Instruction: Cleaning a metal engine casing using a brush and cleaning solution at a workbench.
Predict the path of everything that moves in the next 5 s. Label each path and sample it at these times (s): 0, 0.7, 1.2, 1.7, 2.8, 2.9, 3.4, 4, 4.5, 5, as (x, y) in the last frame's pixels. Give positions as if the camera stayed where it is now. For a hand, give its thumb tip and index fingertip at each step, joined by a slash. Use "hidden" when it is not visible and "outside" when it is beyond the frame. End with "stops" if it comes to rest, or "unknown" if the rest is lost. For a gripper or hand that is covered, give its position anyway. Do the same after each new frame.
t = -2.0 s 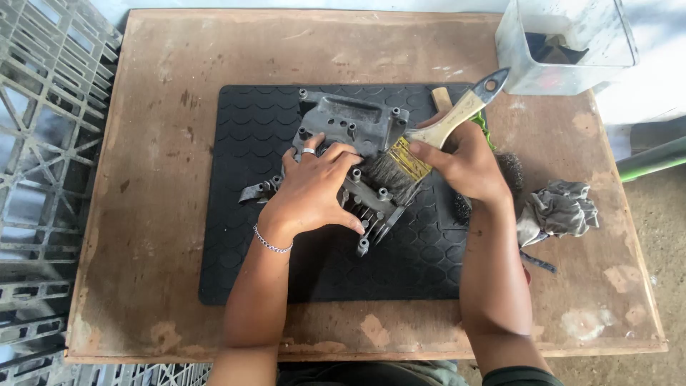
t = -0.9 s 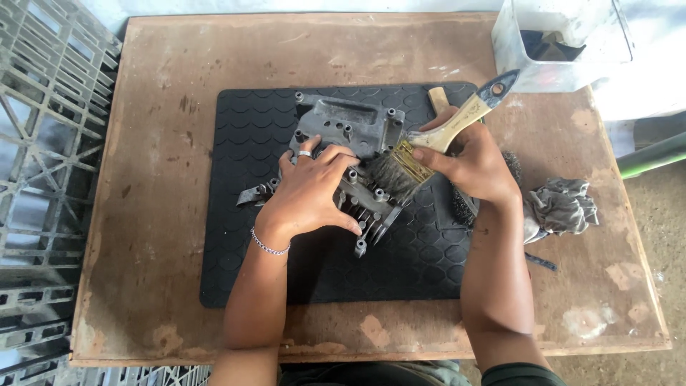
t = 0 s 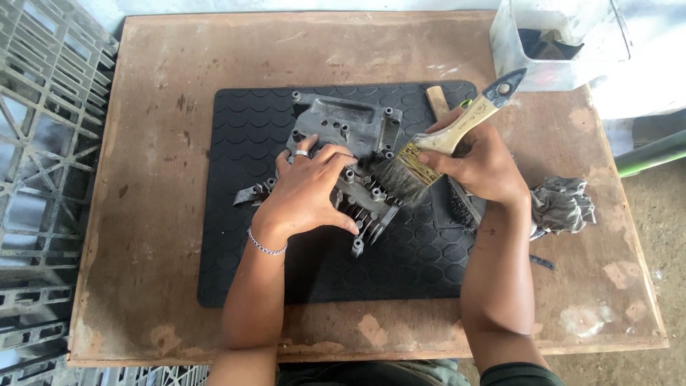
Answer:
paintbrush with wooden handle and yellow ferrule: (441, 145) (460, 138) (464, 133) (450, 144) (451, 137) (451, 137) (456, 137) (466, 135) (453, 138) (469, 130)
left hand: (360, 240)/(348, 166) (358, 238)/(348, 168) (361, 239)/(348, 168) (361, 239)/(348, 167) (357, 235)/(352, 165) (356, 235)/(351, 165) (362, 236)/(354, 166) (361, 240)/(351, 165) (376, 207)/(354, 165) (356, 175)/(350, 176)
right hand: (421, 165)/(427, 135) (442, 160)/(449, 134) (442, 153)/(453, 128) (432, 161)/(438, 135) (434, 156)/(435, 135) (436, 154)/(438, 133) (441, 154)/(443, 135) (446, 152)/(452, 130) (434, 153)/(439, 130) (449, 139)/(456, 122)

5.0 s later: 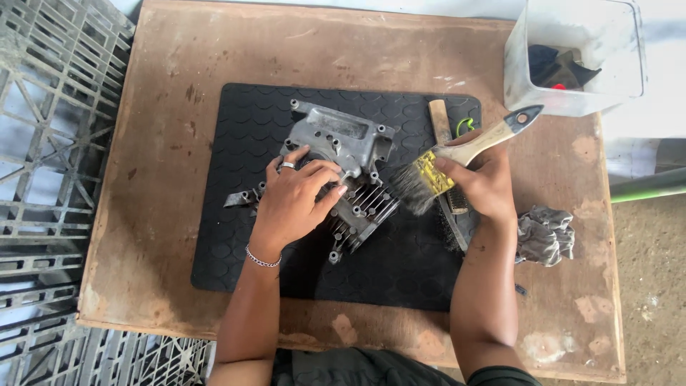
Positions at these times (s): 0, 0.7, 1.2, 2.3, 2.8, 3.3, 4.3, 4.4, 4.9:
paintbrush with wooden handle and yellow ferrule: (456, 157) (439, 163) (448, 157) (437, 172) (435, 168) (444, 162) (427, 176) (428, 173) (449, 159)
right hand: (434, 163)/(445, 146) (418, 175)/(424, 158) (427, 165)/(434, 148) (412, 187)/(421, 168) (414, 180)/(423, 162) (421, 176)/(431, 159) (409, 188)/(414, 174) (413, 186)/(415, 173) (430, 173)/(434, 162)

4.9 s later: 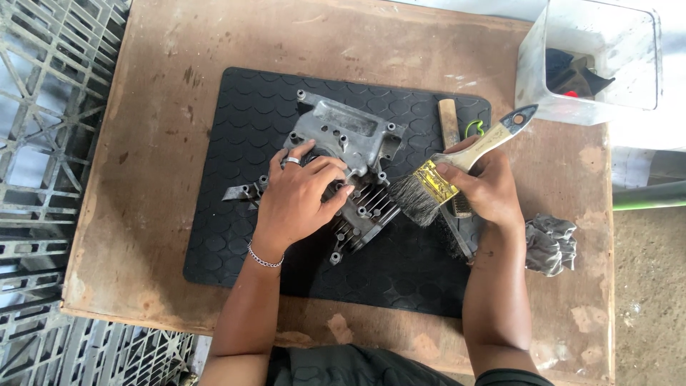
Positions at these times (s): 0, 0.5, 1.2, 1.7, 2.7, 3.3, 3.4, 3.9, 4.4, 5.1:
paintbrush with wooden handle and yellow ferrule: (458, 163) (462, 161) (445, 174) (459, 166) (440, 177) (461, 162) (462, 162) (437, 181) (457, 168) (450, 177)
right hand: (437, 176)/(442, 165) (442, 164)/(449, 154) (427, 186)/(432, 167) (436, 178)/(445, 162) (420, 190)/(427, 174) (439, 175)/(448, 160) (439, 173)/(448, 158) (413, 197)/(421, 179) (435, 185)/(444, 167) (427, 192)/(438, 172)

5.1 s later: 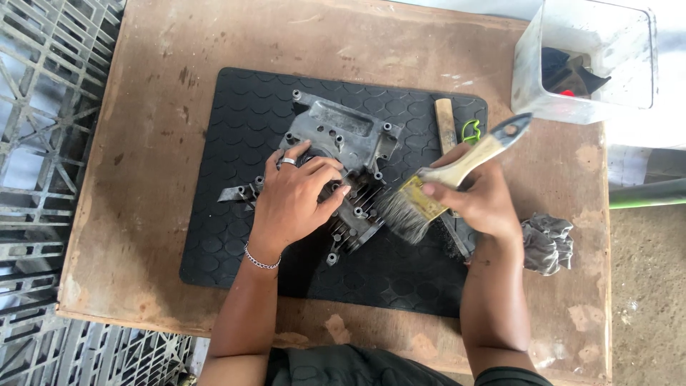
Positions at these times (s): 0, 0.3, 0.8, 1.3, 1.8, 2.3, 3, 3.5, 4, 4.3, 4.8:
paintbrush with wooden handle and yellow ferrule: (447, 177) (441, 174) (453, 164) (456, 161) (437, 180) (456, 163) (452, 177) (450, 168) (453, 153) (454, 158) (456, 149)
right hand: (424, 192)/(435, 172) (418, 190)/(428, 170) (427, 181)/(437, 162) (431, 169)/(443, 154) (417, 196)/(425, 174) (433, 176)/(444, 156) (427, 194)/(437, 170) (429, 184)/(439, 166) (428, 156)/(440, 142) (427, 165)/(437, 155) (432, 148)/(444, 138)

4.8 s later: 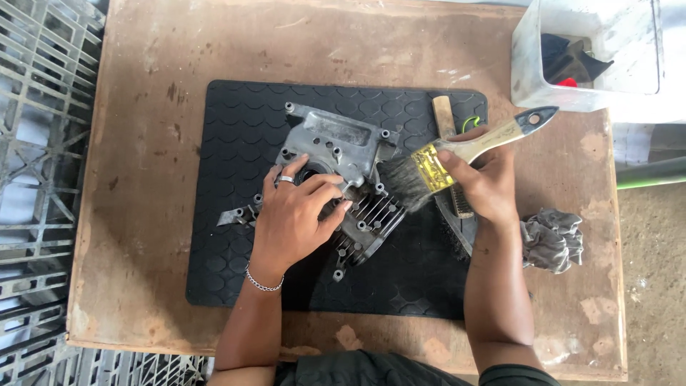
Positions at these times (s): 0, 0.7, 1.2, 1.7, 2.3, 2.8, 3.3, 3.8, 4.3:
paintbrush with wooden handle and yellow ferrule: (459, 153) (456, 163) (456, 162) (444, 179) (462, 182) (461, 181) (452, 177) (442, 167) (447, 181)
right hand: (434, 154)/(445, 142) (432, 174)/(439, 158) (434, 174)/(442, 159) (428, 192)/(431, 179) (439, 192)/(447, 176) (438, 188)/(448, 173) (429, 185)/(438, 171) (415, 170)/(427, 157) (421, 188)/(433, 172)

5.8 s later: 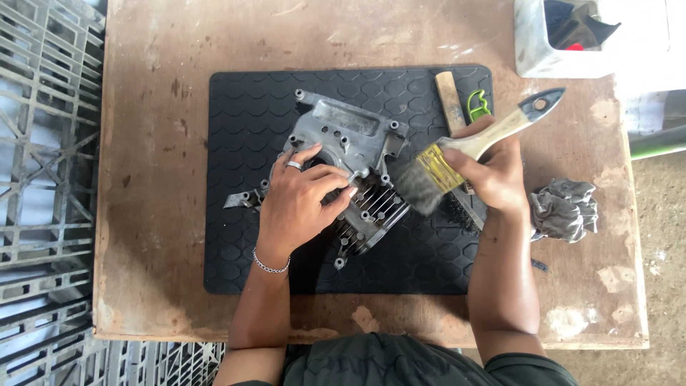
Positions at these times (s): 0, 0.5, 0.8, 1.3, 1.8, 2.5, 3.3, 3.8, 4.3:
paintbrush with wooden handle and yellow ferrule: (466, 148) (466, 154) (451, 170) (448, 179) (479, 172) (471, 173) (469, 165) (465, 161) (465, 154)
left hand: (349, 190)/(344, 192) (351, 190)/(344, 191) (351, 184)/(342, 187) (357, 181)/(344, 185) (353, 184)/(340, 186) stops
right hand: (435, 158)/(449, 145) (440, 162)/(450, 153) (428, 183)/(434, 167) (420, 199)/(432, 174) (444, 181)/(462, 160) (440, 182)/(453, 162) (444, 168)/(454, 156) (438, 171)/(448, 156) (437, 168)/(448, 151)

